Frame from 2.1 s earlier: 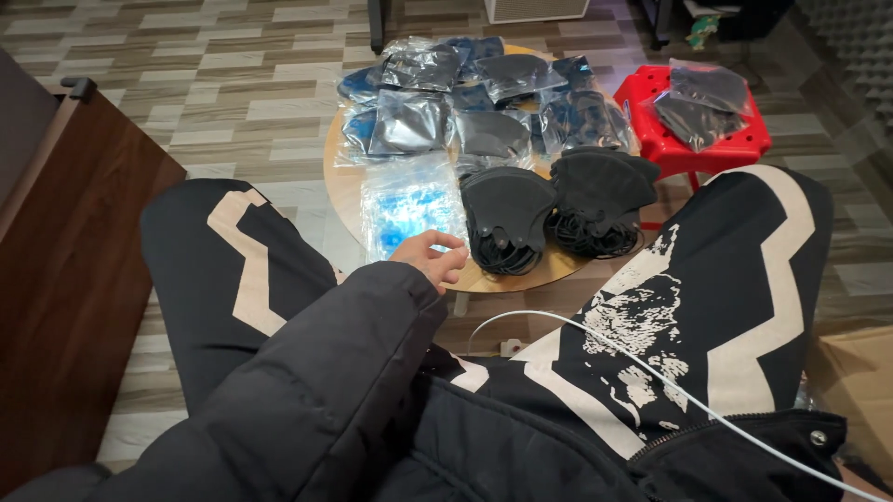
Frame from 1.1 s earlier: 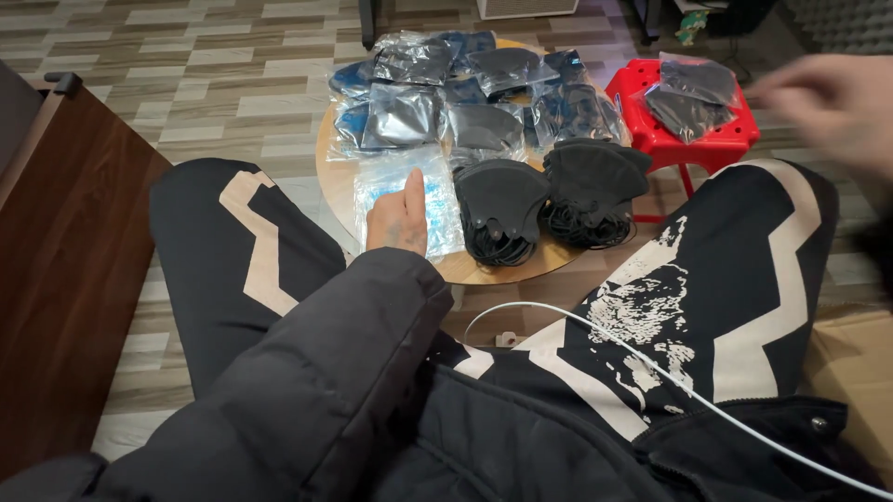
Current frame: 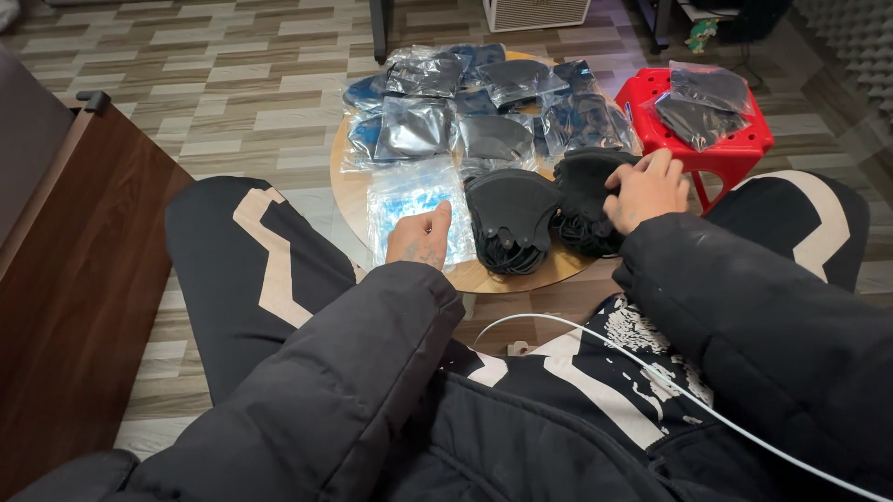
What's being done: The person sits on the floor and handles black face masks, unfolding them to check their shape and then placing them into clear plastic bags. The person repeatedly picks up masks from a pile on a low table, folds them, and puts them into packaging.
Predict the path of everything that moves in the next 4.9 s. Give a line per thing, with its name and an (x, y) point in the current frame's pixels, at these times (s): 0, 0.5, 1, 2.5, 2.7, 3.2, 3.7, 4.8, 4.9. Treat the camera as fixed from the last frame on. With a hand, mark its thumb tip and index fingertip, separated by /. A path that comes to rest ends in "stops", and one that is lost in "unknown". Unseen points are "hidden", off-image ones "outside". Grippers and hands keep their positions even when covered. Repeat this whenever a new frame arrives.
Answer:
black face mask: (600, 179) (581, 206) (471, 239) (463, 240) (459, 240) (456, 240) (451, 219) (580, 280) (572, 283)
black face mask: hidden hidden (617, 177) (597, 244) (586, 273) (547, 298) (547, 298) hidden hidden
left hand: (441, 203)/(437, 243) (481, 204)/(475, 228) (471, 216)/(457, 228) (441, 220)/(423, 229) (446, 217)/(424, 228) (441, 216)/(423, 227) (445, 198)/(431, 210) (573, 257)/(579, 282) (573, 259)/(581, 284)
right hand: (610, 204)/(612, 189) (610, 179)/(602, 163) (536, 206)/(528, 190) (637, 179)/(629, 173) (619, 200)/(629, 184) (640, 197)/(643, 191) (627, 323)/(617, 322) (601, 336)/(584, 329) (600, 342)/(583, 334)

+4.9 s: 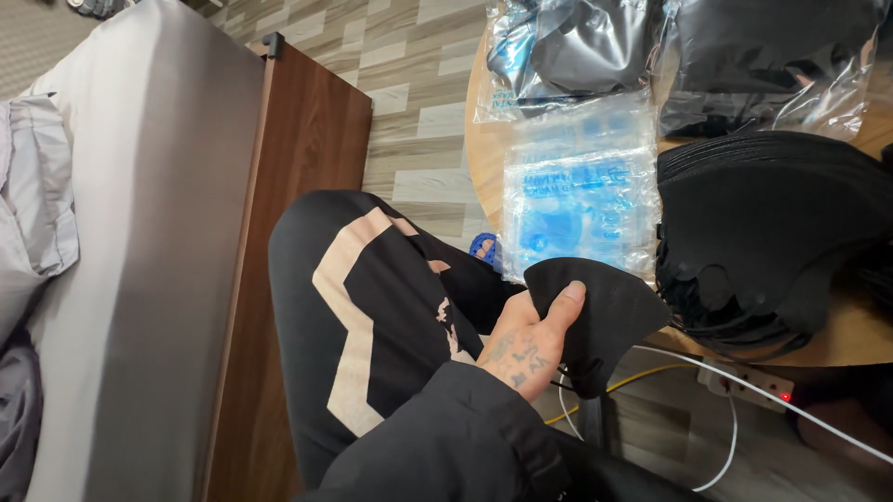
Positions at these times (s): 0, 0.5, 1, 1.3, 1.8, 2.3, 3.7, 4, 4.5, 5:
black face mask: (597, 314) (552, 302) (477, 256) (448, 250) (441, 230) (415, 217) (479, 224) (498, 200) (484, 235) (510, 211)
black face mask: hidden hidden (567, 349) (543, 326) (515, 225) (467, 230) hidden hidden hidden hidden
left hand: (584, 286)/(588, 309) (552, 265)/(543, 283) (473, 232)/(459, 245) (431, 230)/(420, 243) (438, 202)/(424, 227) (446, 217)/(423, 225) (478, 246)/(470, 243) (480, 259)/(472, 248) (465, 234)/(456, 224) (471, 273)/(469, 247)
right hand: (594, 364)/(577, 356) (588, 355)/(570, 347) (584, 332)/(567, 326) (576, 336)/(566, 336) (511, 246)/(517, 245) (522, 234)/(535, 236) (516, 209)/(516, 207) (545, 187)/(543, 188) (511, 212)/(508, 215) (541, 194)/(538, 198)

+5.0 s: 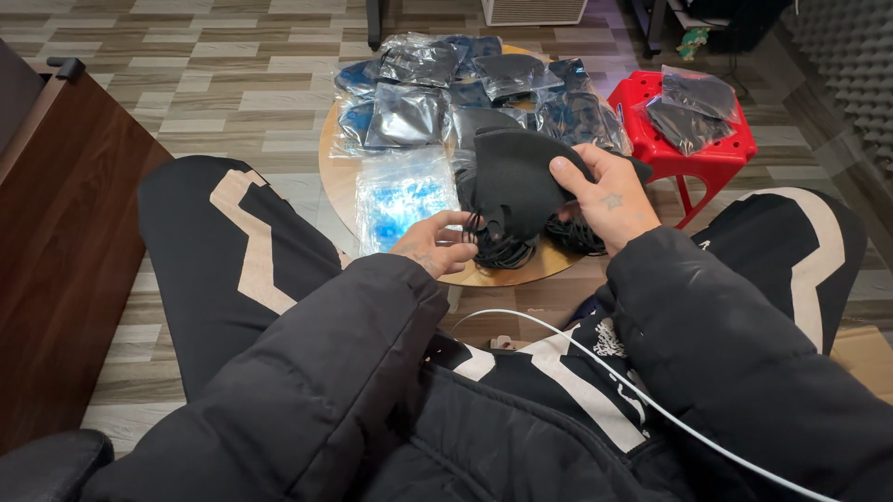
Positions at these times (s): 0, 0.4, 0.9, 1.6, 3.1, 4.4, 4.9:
black face mask: (519, 181) (497, 212) (492, 210) (449, 231) (449, 213) (496, 236) (483, 233)
black face mask: (610, 176) (610, 176) (610, 176) (596, 180) (488, 234) hidden hidden
left hand: (478, 247)/(476, 220) (464, 187)/(457, 177) (452, 166)/(460, 165) (436, 211)/(417, 224) (479, 198)/(467, 204) (452, 181)/(469, 175) (478, 209)/(465, 223)
right hand: (551, 162)/(548, 167) (522, 190)/(518, 193) (511, 192)/(505, 190) (588, 215)/(588, 205) (520, 209)/(524, 201) (524, 211)/(513, 219) (519, 203)/(512, 207)

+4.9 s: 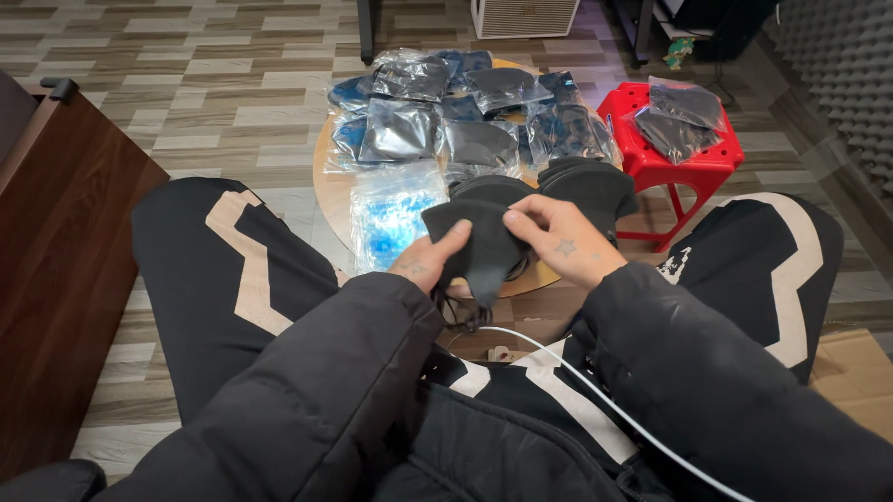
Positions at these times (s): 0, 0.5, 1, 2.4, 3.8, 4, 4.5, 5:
black face mask: (477, 244) (454, 243) (457, 241) (460, 241) (446, 242) (450, 243) stops
black face mask: (592, 190) (592, 190) (580, 193) (480, 254) hidden hidden hidden hidden
black face mask: hidden hidden hidden (584, 190) (584, 190) (584, 190) (577, 197) (595, 206)
left hand: (471, 221)/(460, 234) (447, 218)/(430, 233) (447, 220)/(433, 233) (465, 198)/(447, 219) (426, 224)/(418, 239) (440, 223)/(429, 239) (452, 225)/(439, 237) (441, 221)/(436, 232)
right hand: (512, 214)/(505, 218) (589, 217)/(587, 204) (608, 202)/(608, 195) (507, 224)/(516, 217) (539, 202)/(538, 208) (579, 216)/(580, 211) (592, 218)/(593, 210) (647, 197)/(640, 181)

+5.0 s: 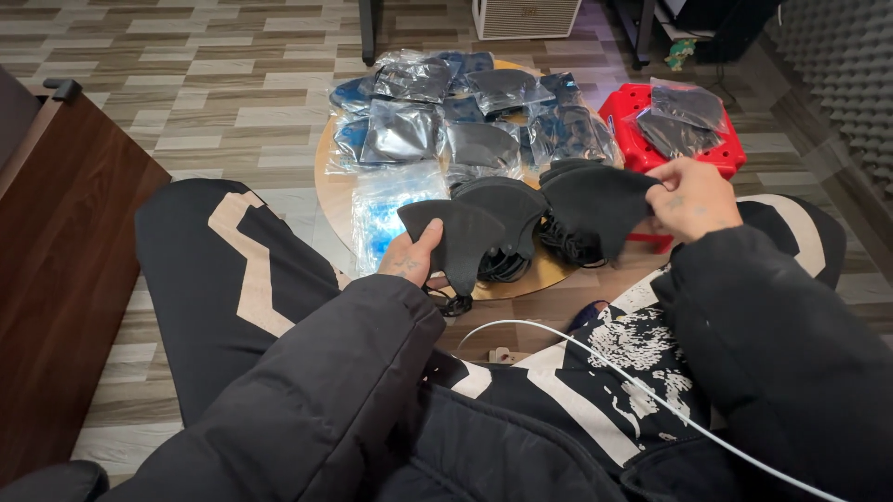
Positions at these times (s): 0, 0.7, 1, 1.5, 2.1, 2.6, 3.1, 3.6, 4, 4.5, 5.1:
black face mask: (458, 241) (455, 236) (467, 242) (489, 242) (484, 243) (454, 245) (463, 248) (460, 248) (456, 236) (473, 241) (487, 243)
black face mask: (600, 205) (480, 247) (482, 246) hidden hidden hidden hidden hidden hidden hidden hidden
black face mask: hidden (591, 192) (591, 192) (591, 192) (591, 192) (591, 192) (581, 194) (591, 198) (531, 239) (485, 245) hidden
left hand: (445, 221)/(439, 232) (464, 215)/(459, 220) (453, 189)/(455, 223) (430, 187)/(452, 179) (464, 196)/(465, 214) (424, 227)/(416, 240) (448, 225)/(433, 239) (443, 220)/(431, 234) (447, 209)/(434, 219) (450, 185)/(460, 221) (430, 185)/(460, 180)
right hand: (651, 197)/(644, 181) (510, 223)/(517, 217) (512, 221)/(520, 217) (515, 213)/(505, 228) (504, 199)/(497, 216) (598, 212)/(597, 204) (607, 210)/(608, 195) (643, 183)/(640, 172) (576, 204)/(570, 197) (523, 225)/(520, 228) (516, 218)/(506, 238)

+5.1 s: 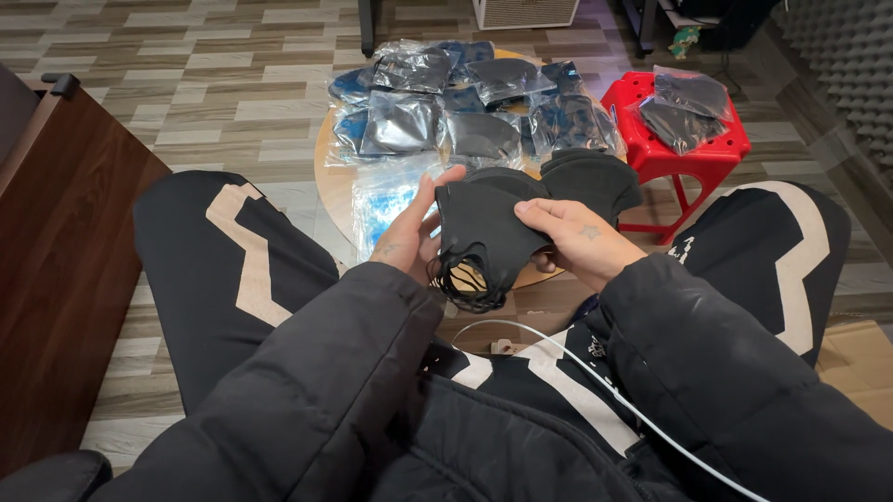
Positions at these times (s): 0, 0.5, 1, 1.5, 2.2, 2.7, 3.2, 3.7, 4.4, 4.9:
black face mask: (488, 234) (484, 238) (469, 236) (458, 239) (456, 233) (455, 223) (462, 229) (476, 235) (486, 230) (451, 237)
black face mask: (592, 181) (592, 181) (592, 181) (584, 183) (596, 188) (476, 231) (486, 239) (492, 238) hidden hidden
left hand: (429, 175)/(461, 170) (429, 188)/(455, 185) (453, 214)/(444, 228) (441, 215)/(428, 226) (441, 210)/(435, 220) (441, 202)/(434, 213) (473, 204)/(463, 209) (468, 189)/(460, 209) (435, 178)/(461, 172) (440, 215)/(430, 229)
right hand: (517, 208)/(508, 228) (503, 211)/(495, 230) (538, 195)/(540, 203) (591, 213)/(593, 198) (642, 173)/(644, 155) (522, 217)/(516, 207) (516, 217)/(523, 215) (511, 207)/(506, 213) (510, 200)/(503, 218) (561, 190)/(561, 190)

